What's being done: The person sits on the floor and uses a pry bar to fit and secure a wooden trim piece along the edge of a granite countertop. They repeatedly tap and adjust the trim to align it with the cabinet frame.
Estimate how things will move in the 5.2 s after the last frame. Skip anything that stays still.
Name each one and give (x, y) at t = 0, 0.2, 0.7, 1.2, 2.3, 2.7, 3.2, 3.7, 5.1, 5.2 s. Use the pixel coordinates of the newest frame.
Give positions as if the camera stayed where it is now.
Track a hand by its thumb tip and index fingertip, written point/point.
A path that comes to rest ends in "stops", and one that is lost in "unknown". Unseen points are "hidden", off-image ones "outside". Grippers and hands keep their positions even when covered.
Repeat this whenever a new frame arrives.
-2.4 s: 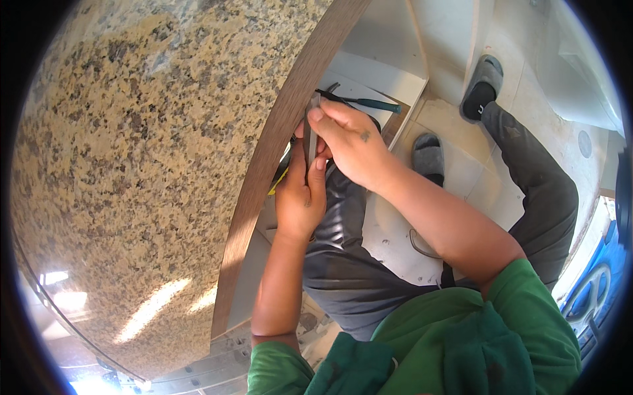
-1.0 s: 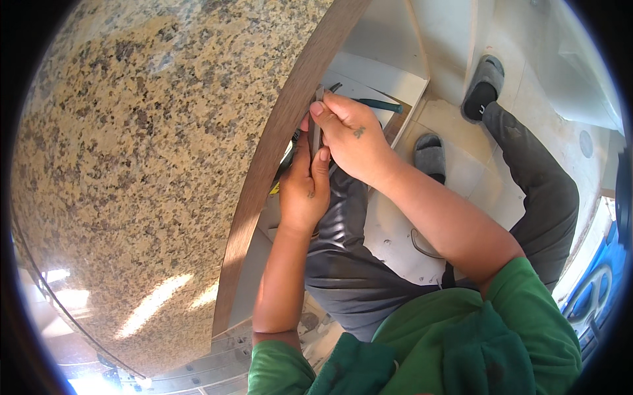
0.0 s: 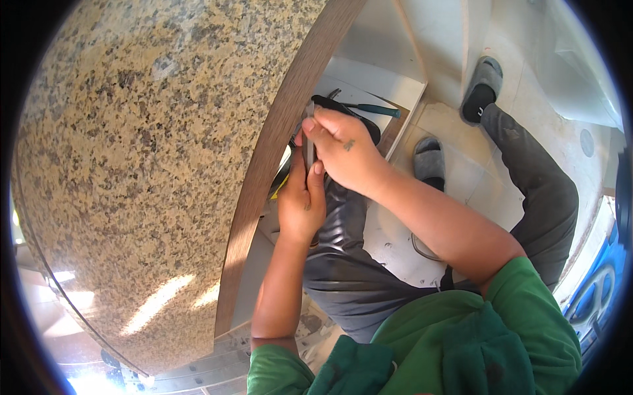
chisel with yellow and black handle: (310, 162) (310, 158) (312, 154) (313, 155) (316, 149) (319, 144) (319, 145) (323, 144) (326, 129) (326, 138)
left hand: (318, 164)/(298, 137) (319, 160)/(301, 137) (321, 157)/(302, 133) (322, 156)/(304, 132) (324, 150)/(306, 124) (327, 146)/(308, 122) (327, 148)/(310, 123) (332, 142)/(312, 112) (334, 130)/(318, 110) (332, 137)/(314, 114)
right hand: (307, 126)/(309, 141) (309, 120)/(306, 135) (310, 115)/(310, 134) (314, 111)/(306, 132) (315, 106)/(315, 123) (317, 98)/(316, 120) (320, 102)/(317, 121) (321, 97)/(316, 117) (325, 84)/(322, 105) (323, 94)/(320, 114)

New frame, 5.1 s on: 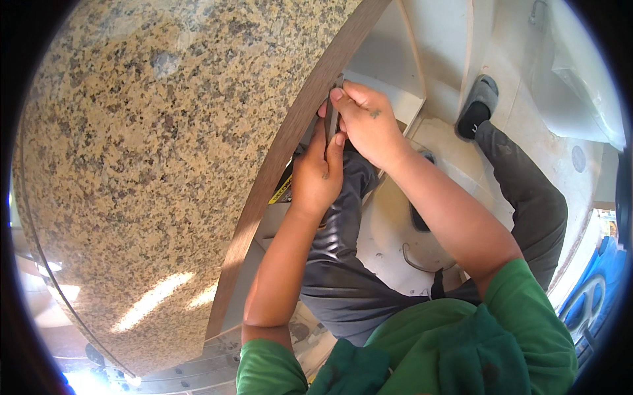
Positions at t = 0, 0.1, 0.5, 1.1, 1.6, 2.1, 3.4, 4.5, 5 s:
chisel with yellow and black handle: (331, 136) (331, 145) (333, 135) (336, 123) (339, 118) (421, 201) (464, 236) (468, 236) (463, 237)
left hand: (339, 138)/(324, 118) (337, 145)/(321, 121) (340, 139)/(325, 116) (347, 126)/(333, 101) (347, 117)/(329, 89) (422, 208)/(414, 178) (318, 83)/(322, 71) (421, 240)/(411, 241) (419, 234)/(412, 234)
right hand: (335, 93)/(330, 113) (333, 102)/(328, 122) (336, 94)/(330, 112) (341, 85)/(331, 99) (344, 70)/(332, 83) (436, 149)/(417, 161) (465, 192)/(458, 207) (459, 230)/(458, 227) (453, 231)/(455, 231)

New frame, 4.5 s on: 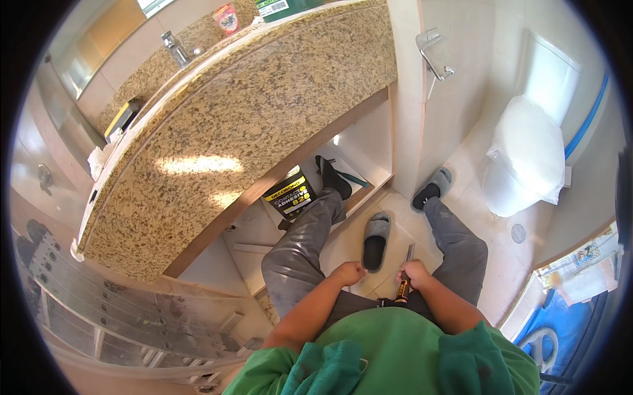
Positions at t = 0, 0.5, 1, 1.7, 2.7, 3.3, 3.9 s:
left hand: (367, 270)/(359, 271) (366, 265)/(360, 268) (334, 213)/(338, 212) (298, 165)/(303, 165) (298, 166)/(302, 165) (308, 160)/(310, 160) (314, 155)/(316, 155)

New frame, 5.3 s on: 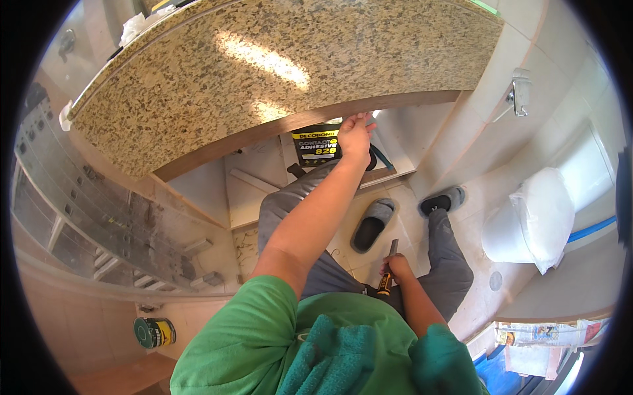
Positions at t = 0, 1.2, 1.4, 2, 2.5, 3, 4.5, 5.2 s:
left hand: (360, 114)/(365, 115) (183, 172)/(188, 165) (176, 178)/(177, 172) (174, 185)/(171, 182) (185, 180)/(168, 180) (183, 182)/(163, 178) (196, 192)/(188, 186) (237, 200)/(245, 208)

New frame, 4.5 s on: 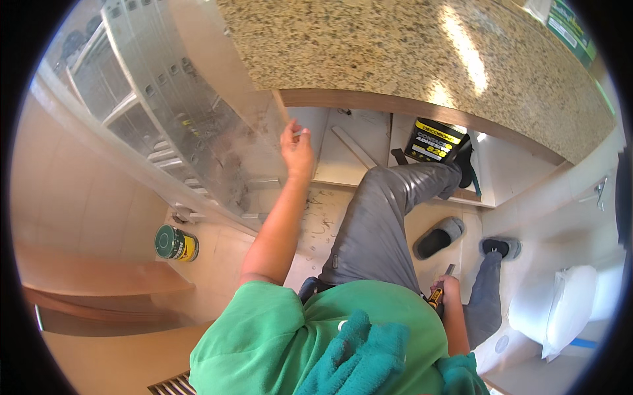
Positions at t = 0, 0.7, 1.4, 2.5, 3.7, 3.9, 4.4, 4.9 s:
chisel with yellow and black handle: (442, 284) (443, 284) (441, 284) (444, 271) (437, 267) (438, 267) (433, 268) (431, 265)
left hand: (306, 131)/(298, 122) (345, 158)/(348, 169) (420, 202)/(415, 206) (429, 246)/(428, 246) (444, 243)/(445, 241) (440, 243)/(439, 243) (438, 236)/(432, 243) (435, 231)/(430, 240)
right hand: (441, 277)/(440, 278) (442, 277)/(441, 279) (440, 277)/(439, 278) (445, 264)/(444, 262) (431, 263)/(431, 268) (425, 265)/(424, 269) (421, 265)/(419, 271) (422, 265)/(419, 269)

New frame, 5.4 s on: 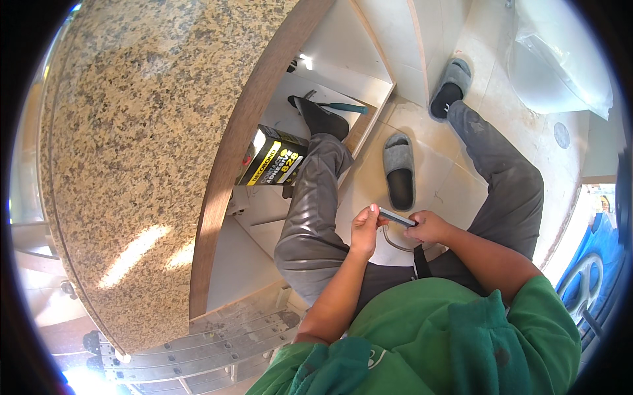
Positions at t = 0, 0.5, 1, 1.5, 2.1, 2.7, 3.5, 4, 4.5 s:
left hand: (371, 205)/(382, 214) (373, 205)/(382, 214) (373, 204)/(382, 214) (374, 204)/(382, 213) (374, 204)/(382, 214) (359, 200)/(370, 207) (339, 26)/outside (325, 8)/outside (323, 14)/outside
right hand: (405, 234)/(410, 233) (406, 233)/(410, 231) (406, 233)/(410, 230) (406, 232)/(412, 229) (406, 232)/(411, 229) (398, 229)/(406, 227) (404, 218)/(407, 219) (407, 219)/(410, 222) (408, 220)/(411, 222)

